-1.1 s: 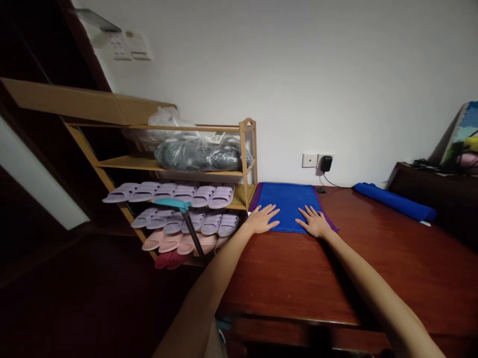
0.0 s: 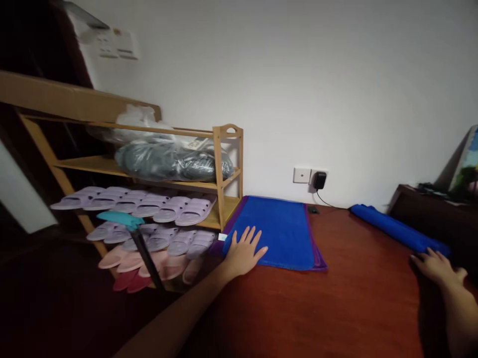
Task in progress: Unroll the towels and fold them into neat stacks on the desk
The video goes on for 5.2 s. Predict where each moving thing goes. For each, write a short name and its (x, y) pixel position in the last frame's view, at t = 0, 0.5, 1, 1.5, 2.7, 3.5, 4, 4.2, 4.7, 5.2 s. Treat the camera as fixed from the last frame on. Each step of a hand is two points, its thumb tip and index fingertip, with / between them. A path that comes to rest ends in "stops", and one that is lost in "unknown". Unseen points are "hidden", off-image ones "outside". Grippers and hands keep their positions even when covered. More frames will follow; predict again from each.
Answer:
blue towel with white tag: (396, 230) (381, 232) (387, 284) (382, 328) outside (313, 326) (314, 324) (312, 322) (296, 338) (302, 325)
left hand: (263, 248)/(259, 232) (265, 248)/(260, 232) (266, 247)/(260, 231) (277, 267)/(279, 246) outside outside outside outside outside outside/(300, 357)
right hand: (405, 251)/(407, 254) (399, 267)/(403, 278) (373, 284)/(380, 265) (390, 353)/(378, 308) (372, 332)/(386, 337) (312, 247)/(311, 239) (314, 253)/(322, 261) (307, 252)/(313, 252) (305, 249)/(306, 247) (317, 275)/(322, 275)

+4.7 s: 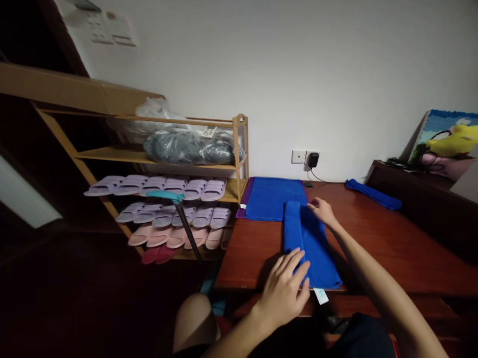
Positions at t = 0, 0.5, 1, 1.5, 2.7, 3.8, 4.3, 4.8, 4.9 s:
blue towel with white tag: (308, 243) (309, 242) (299, 245) (297, 245) (339, 254) (335, 253) (336, 253) (330, 253) (331, 252)
left hand: (305, 281)/(312, 265) (304, 271)/(310, 252) (263, 261)/(275, 246) (284, 231)/(275, 213) (309, 247)/(312, 231) (295, 302)/(299, 288) (289, 303)/(298, 290) stops
right hand: (307, 206)/(307, 206) (315, 223)/(318, 224) (316, 221)/(317, 218) (319, 226)/(315, 219) (343, 218)/(342, 213) (286, 229)/(283, 216) (281, 223)/(280, 208) (391, 272)/(401, 282) (393, 278)/(404, 287)

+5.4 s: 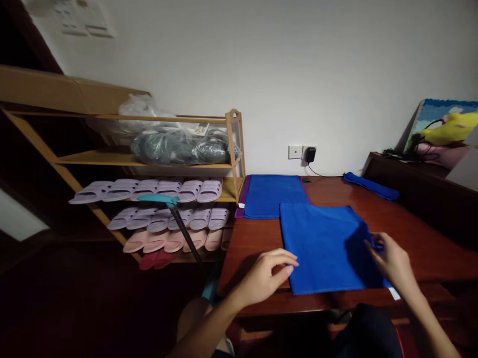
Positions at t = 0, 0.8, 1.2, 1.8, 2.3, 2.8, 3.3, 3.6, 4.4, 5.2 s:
blue towel with white tag: (329, 247) (326, 248) (323, 247) (321, 247) (318, 250) (317, 247) (319, 242) (316, 238) (311, 237) (315, 242)
left hand: (295, 268)/(302, 266) (281, 239)/(270, 218) (283, 218)/(286, 213) (256, 218)/(257, 202) (244, 217)/(246, 208) (242, 202)/(244, 200) (240, 197)/(241, 195) (241, 195)/(241, 193) (242, 216)/(240, 203) (241, 268)/(250, 246)
right hand: (365, 242)/(369, 241) (340, 236)/(339, 225) (357, 213)/(367, 218) (369, 213)/(370, 215) (381, 216)/(382, 216) (383, 208)/(383, 209) unknown

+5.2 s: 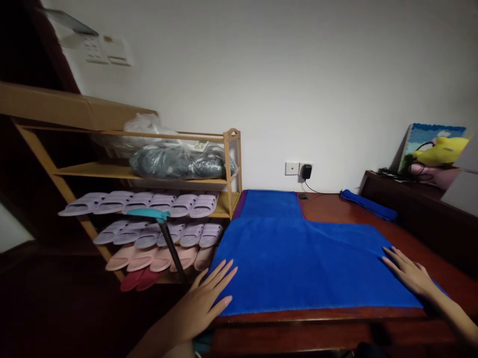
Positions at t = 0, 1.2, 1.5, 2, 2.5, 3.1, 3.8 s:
left hand: (228, 294)/(239, 268) (254, 301)/(266, 269) (255, 303)/(267, 272) (308, 318)/(317, 286) (354, 344)/(344, 292) (348, 341)/(343, 296) (347, 338)/(345, 297)
right hand: (386, 260)/(385, 248) (346, 227)/(355, 220) (321, 262)/(316, 240) (322, 261)/(317, 242) unknown

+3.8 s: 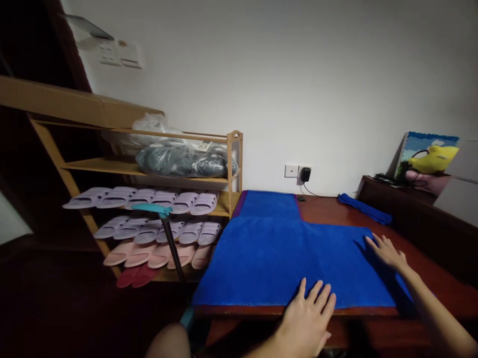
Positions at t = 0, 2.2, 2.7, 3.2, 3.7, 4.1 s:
blue towel with white tag: (305, 264) (314, 262) (306, 260) (333, 222) (320, 222) (310, 222)
left hand: (337, 335)/(337, 295) (312, 207)/(308, 206) (294, 187)/(297, 185) (286, 173)/(289, 162) (267, 163)/(267, 160) (256, 162)/(255, 159)

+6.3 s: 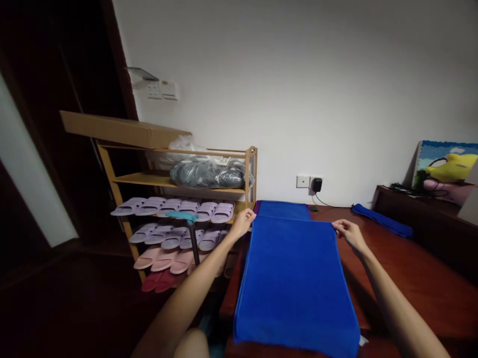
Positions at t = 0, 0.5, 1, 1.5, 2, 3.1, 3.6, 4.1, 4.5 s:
left hand: (256, 215)/(254, 218) (258, 224)/(259, 227) (259, 226)/(259, 227) (259, 218)/(258, 219) (281, 232)/(281, 221) (278, 295)/(280, 265) (273, 308)/(277, 273) (270, 309)/(276, 275) (274, 232)/(271, 223)
right hand: (333, 223)/(334, 227) (319, 231)/(323, 235) (320, 231)/(323, 235) (322, 226)/(323, 229) (301, 237)/(302, 226) (308, 306)/(304, 269) (312, 316)/(308, 277) (319, 313)/(310, 280) (300, 241)/(304, 229)

